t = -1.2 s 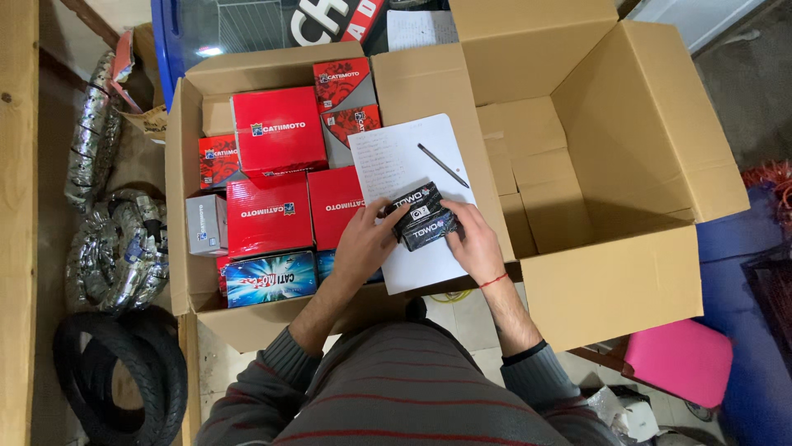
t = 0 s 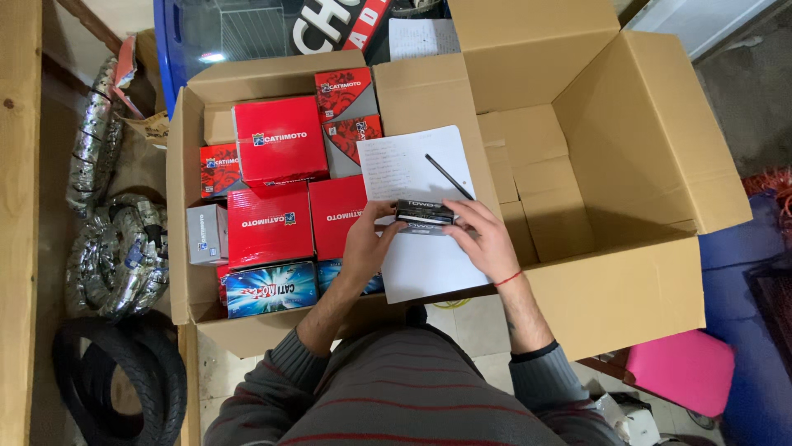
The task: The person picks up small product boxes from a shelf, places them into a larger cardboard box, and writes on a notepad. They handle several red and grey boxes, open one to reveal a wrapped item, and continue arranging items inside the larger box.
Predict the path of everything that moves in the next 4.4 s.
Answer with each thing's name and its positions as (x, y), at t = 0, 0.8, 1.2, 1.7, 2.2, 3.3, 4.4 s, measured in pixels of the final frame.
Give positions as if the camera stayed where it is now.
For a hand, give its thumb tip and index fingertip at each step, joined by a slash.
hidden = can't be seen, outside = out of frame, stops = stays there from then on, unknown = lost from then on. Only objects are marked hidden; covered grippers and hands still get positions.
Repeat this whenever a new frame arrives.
small black TOMO product boxes: (424, 217) (426, 217) (426, 217) (427, 217) (444, 217) (437, 227) (439, 228)
left hand: (402, 223)/(394, 211) (400, 224)/(402, 218) (400, 225)/(401, 201) (403, 225)/(409, 208) (423, 244)/(405, 196) (403, 231)/(412, 206) (418, 248)/(432, 221)
right hand: (443, 228)/(443, 203) (447, 231)/(449, 217) (447, 233)/(447, 213) (446, 232)/(447, 211) (464, 224)/(476, 201) (439, 238)/(450, 204) (446, 239)/(457, 208)

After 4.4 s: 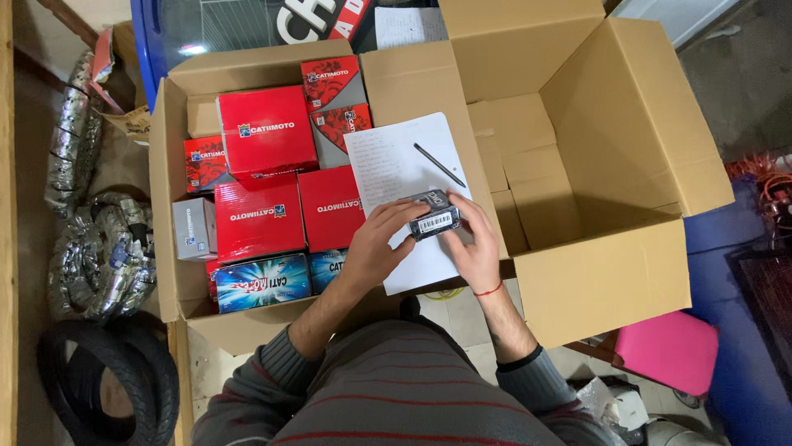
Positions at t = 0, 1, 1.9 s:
left hand: (412, 238)/(426, 209) (407, 234)/(404, 204) (416, 244)/(413, 210)
right hand: (440, 227)/(451, 196) (426, 228)/(440, 196) (480, 193)/(476, 168)

